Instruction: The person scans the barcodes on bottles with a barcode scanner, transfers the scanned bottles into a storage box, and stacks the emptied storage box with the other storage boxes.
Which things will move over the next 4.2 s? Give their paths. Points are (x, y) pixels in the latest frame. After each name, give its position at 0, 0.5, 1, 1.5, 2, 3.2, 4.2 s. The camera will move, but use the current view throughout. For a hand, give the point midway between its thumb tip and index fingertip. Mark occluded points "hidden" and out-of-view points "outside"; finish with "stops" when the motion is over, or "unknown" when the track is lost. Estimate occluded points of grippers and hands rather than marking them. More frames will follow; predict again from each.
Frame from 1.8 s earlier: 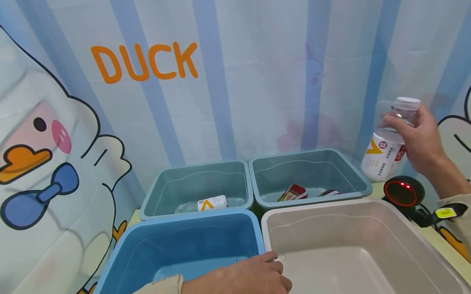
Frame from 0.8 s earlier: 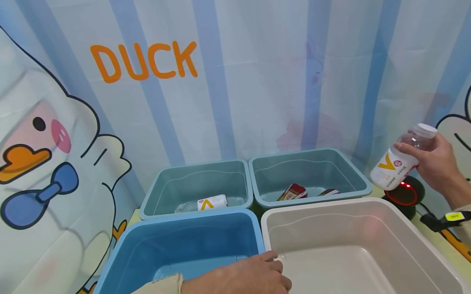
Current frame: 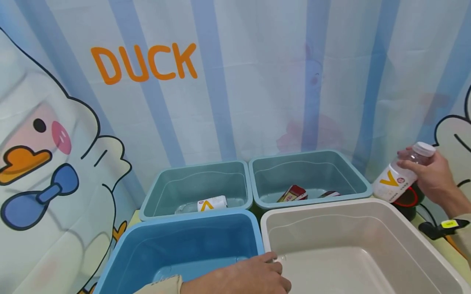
clear bottle with white and yellow label: (400, 174) (400, 178) (398, 180) (399, 182) (401, 181) (401, 160) (347, 138)
right hand: (384, 153) (382, 159) (379, 163) (380, 165) (381, 164) (383, 140) (337, 121)

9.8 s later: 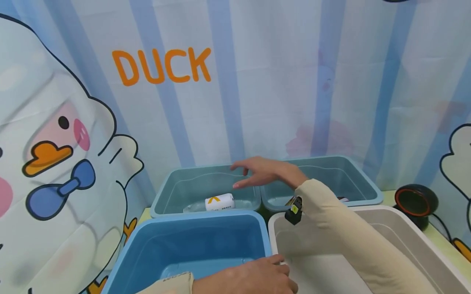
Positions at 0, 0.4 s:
right hand: (232, 177) (256, 173)

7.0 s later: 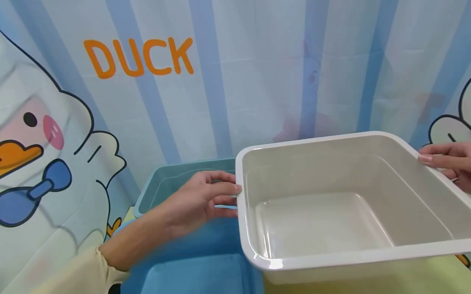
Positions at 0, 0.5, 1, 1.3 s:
beige plastic storage box: (344, 206) (331, 190) (289, 187) hidden
left hand: (241, 183) (226, 165) (190, 158) unknown

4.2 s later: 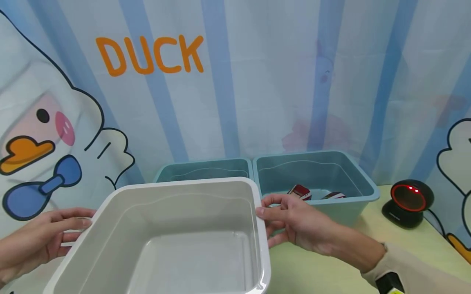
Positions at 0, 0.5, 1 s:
left hand: (108, 209) (115, 217) unknown

